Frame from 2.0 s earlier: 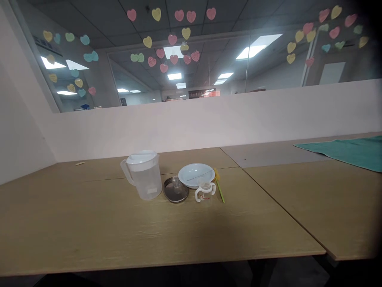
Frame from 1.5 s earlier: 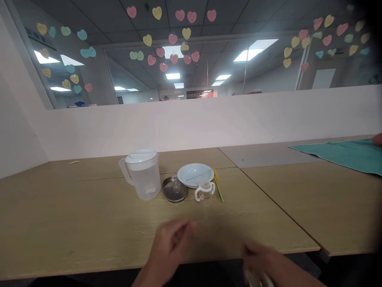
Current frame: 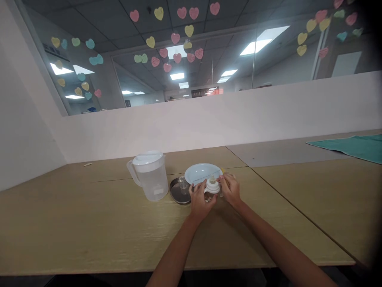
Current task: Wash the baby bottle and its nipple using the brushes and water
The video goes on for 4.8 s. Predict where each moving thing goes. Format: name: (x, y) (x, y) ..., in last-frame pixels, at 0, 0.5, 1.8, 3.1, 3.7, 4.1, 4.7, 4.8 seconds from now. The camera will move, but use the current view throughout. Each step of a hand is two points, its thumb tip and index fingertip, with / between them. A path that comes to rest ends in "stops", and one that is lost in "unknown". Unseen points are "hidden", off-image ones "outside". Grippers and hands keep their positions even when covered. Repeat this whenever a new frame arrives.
clear dome bottle cap: (182, 185) (182, 185) (182, 185) (182, 186) (177, 176) (208, 180) stops
left hand: (215, 195)/(209, 180) (214, 195)/(210, 182) (213, 195)/(202, 177) (185, 187)/(184, 182) (181, 180)/(174, 176) (208, 187)/(207, 176) stops
right hand: (220, 177)/(218, 183) (213, 185)/(210, 185) (213, 185)/(210, 174) (204, 186)/(211, 181) (205, 186)/(210, 181) (205, 185)/(211, 173) (206, 185)/(210, 181) (206, 185)/(210, 182)

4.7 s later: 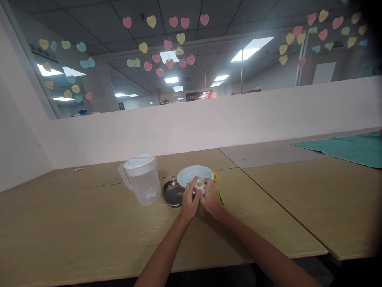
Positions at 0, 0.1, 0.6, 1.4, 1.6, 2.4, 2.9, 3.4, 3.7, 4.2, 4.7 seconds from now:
clear dome bottle cap: (199, 183) (199, 184) (199, 184) (199, 183) (199, 183) (202, 184) (208, 176) (209, 179) (206, 179) (206, 178) (202, 177)
left hand: (199, 190)/(196, 178) (199, 190)/(197, 178) (199, 192)/(198, 179) (201, 197)/(195, 179) (202, 197)/(190, 177) (205, 199)/(198, 182) (205, 198)/(199, 183) (205, 197)/(197, 181) stops
right hand: (197, 188)/(201, 184) (197, 188)/(201, 185) (197, 189)/(201, 186) (198, 189)/(201, 187) (203, 185)/(202, 180) (200, 188)/(205, 177) (207, 183)/(211, 170) (210, 182)/(207, 171) (207, 181)/(206, 170) (206, 177)/(204, 171) (206, 178)/(205, 168)

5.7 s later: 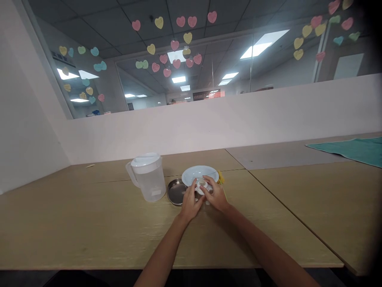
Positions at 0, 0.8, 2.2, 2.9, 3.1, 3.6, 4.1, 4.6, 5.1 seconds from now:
bottle nipple with white collar: (202, 186) (204, 184) (220, 154) (202, 169) (201, 174) (210, 174) stops
right hand: (203, 187)/(203, 176) (212, 181)/(210, 170) (213, 152)/(220, 151) (198, 172)/(200, 166) (197, 177)/(200, 174) (204, 175)/(210, 176) (206, 175)/(212, 172) (209, 176)/(207, 171) (213, 175)/(205, 173)

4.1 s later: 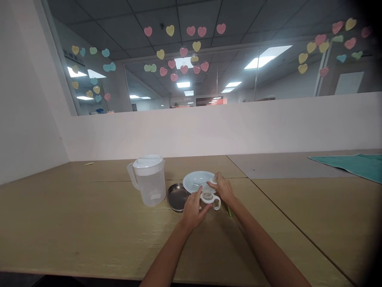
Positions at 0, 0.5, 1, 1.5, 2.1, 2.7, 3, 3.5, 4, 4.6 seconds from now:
translucent plastic pitcher with lid: (150, 181) (150, 181) (150, 181) (150, 181) (150, 181) (150, 181) (150, 181) (150, 179) (155, 176) (169, 177)
bottle nipple with white collar: (214, 180) (213, 180) (213, 180) (213, 180) (213, 181) (211, 183) (210, 184) stops
left hand: (210, 205)/(203, 187) (210, 205)/(203, 187) (210, 205)/(204, 187) (210, 205)/(203, 187) (211, 205)/(204, 187) (210, 206)/(203, 187) (210, 206)/(203, 187) (164, 183)/(140, 184) (164, 185)/(141, 180) (174, 188)/(163, 175)
right hand: (209, 181)/(214, 179) (212, 183)/(209, 177) (216, 181)/(207, 179) (213, 183)/(204, 177) (208, 183)/(209, 177) (207, 186)/(207, 191) (204, 187)/(204, 192) (218, 182)/(213, 190) (209, 198)/(215, 205) (210, 197)/(215, 204)

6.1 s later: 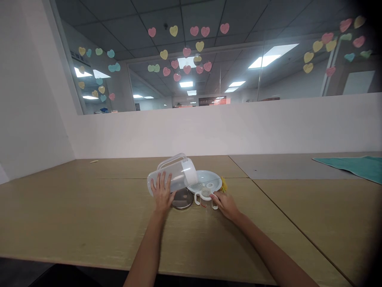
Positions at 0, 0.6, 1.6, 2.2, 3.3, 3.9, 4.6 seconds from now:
translucent plastic pitcher with lid: (173, 176) (171, 173) (179, 175) (179, 176) (158, 174) (154, 176) (153, 178)
left hand: (176, 187)/(171, 174) (177, 185)/(161, 173) (178, 189)/(164, 176) (178, 189)/(167, 176) (167, 183)/(144, 178) (164, 183)/(142, 180) (198, 177)/(202, 180)
right hand: (211, 194)/(216, 203) (211, 194)/(216, 203) (211, 194)/(215, 203) (211, 194)/(215, 203) (211, 194)/(215, 203) (211, 193)/(214, 202) (223, 194)/(228, 199)

